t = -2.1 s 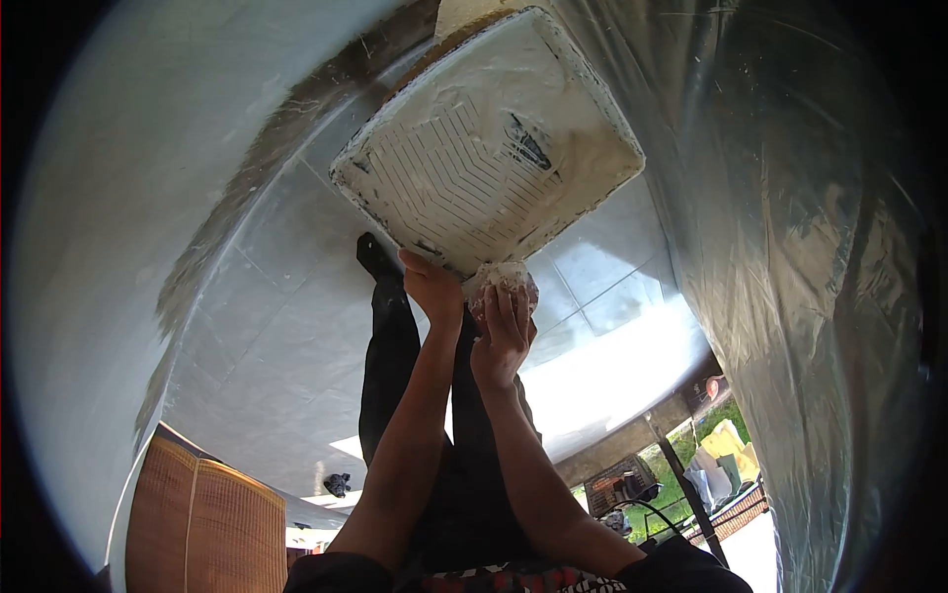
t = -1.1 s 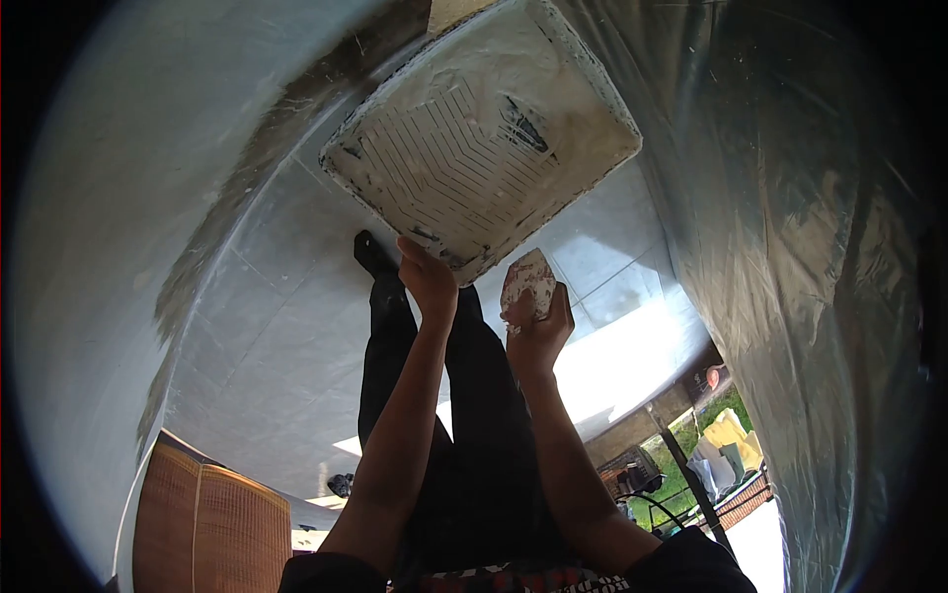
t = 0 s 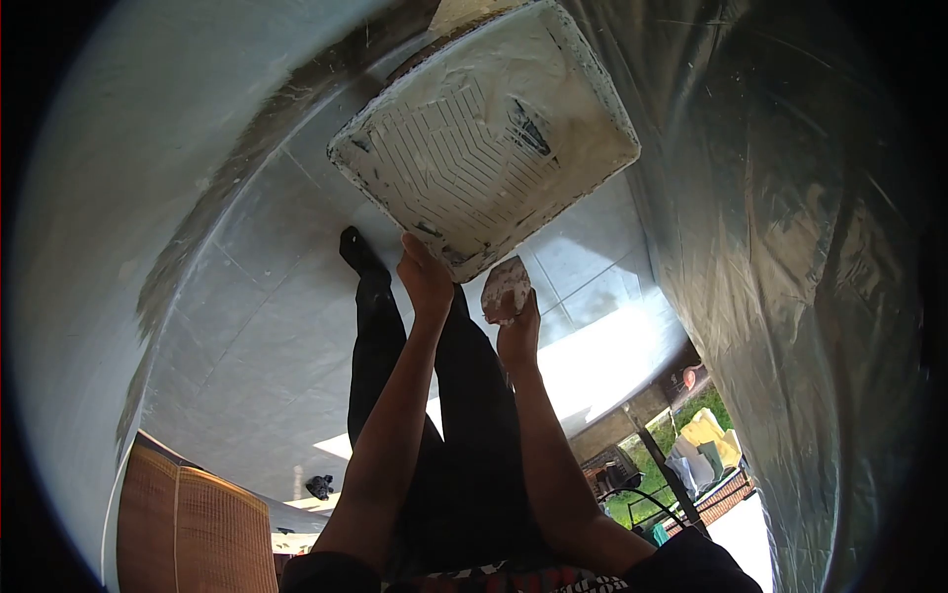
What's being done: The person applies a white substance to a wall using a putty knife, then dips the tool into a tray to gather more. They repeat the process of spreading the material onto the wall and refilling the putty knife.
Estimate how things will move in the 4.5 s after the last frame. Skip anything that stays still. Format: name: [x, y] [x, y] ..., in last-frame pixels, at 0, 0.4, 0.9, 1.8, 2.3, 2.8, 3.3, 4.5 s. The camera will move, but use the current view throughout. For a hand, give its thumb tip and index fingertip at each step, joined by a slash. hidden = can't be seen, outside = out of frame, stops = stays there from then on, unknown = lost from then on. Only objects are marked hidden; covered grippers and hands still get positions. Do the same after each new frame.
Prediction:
plaster-covered red putty knife: [505, 291] [508, 277] [575, 202] [454, 182] [515, 129] [499, 189] [577, 218] hidden
left hand: [407, 233]/[432, 240] [406, 230]/[432, 237] [399, 224]/[424, 228] [398, 216]/[419, 201] [396, 216]/[411, 200] [392, 217]/[411, 205] [385, 224]/[365, 187] unknown
right hand: [505, 289]/[507, 284] [518, 279]/[509, 266] [576, 202]/[579, 178] [471, 206]/[458, 179] [519, 160]/[507, 138] [493, 191]/[490, 181] [593, 235]/[575, 196] unknown

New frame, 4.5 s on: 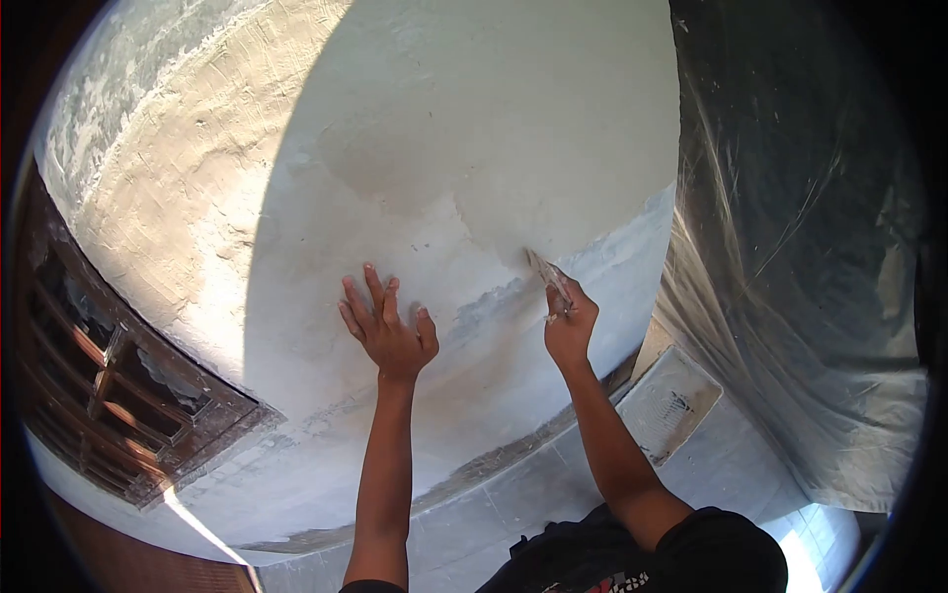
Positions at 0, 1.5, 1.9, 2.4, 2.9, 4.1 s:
plaster-covered red putty knife: [548, 277] [483, 319] [462, 316] [505, 265] [482, 290] [519, 235]
left hand: [416, 307]/[388, 277] [418, 314]/[394, 284] [418, 313]/[395, 284] [417, 312]/[396, 281] [397, 320]/[389, 295] [394, 320]/[392, 296]
right hand: [549, 288]/[549, 267] [485, 340]/[487, 308] [473, 332]/[476, 297] [493, 298]/[505, 256] [479, 313]/[493, 277] [512, 268]/[527, 224]

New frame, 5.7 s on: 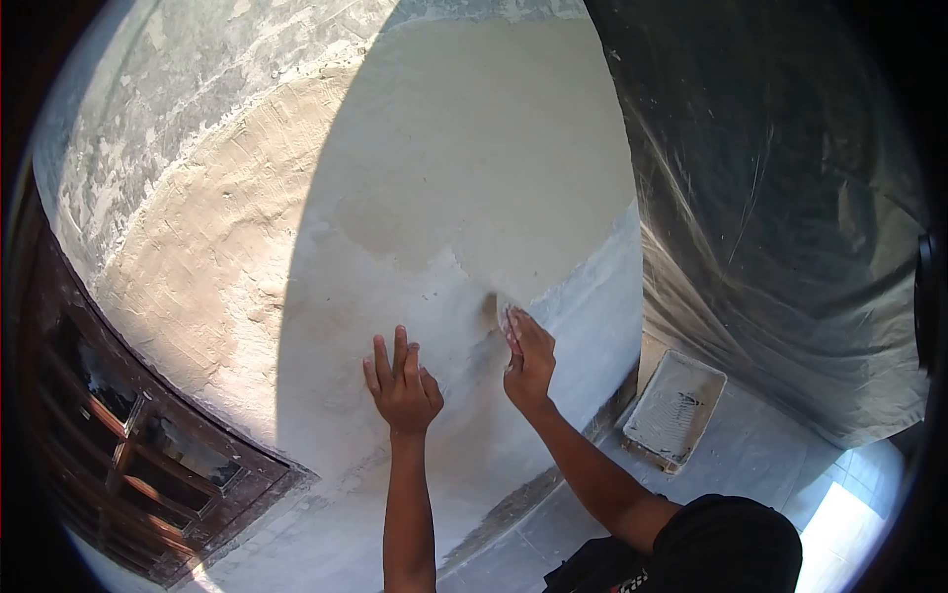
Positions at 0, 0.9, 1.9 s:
plaster-covered red putty knife: [507, 320] [511, 309] [667, 445]
right hand: [518, 345]/[513, 314] [518, 340]/[517, 304] [667, 445]/[662, 441]

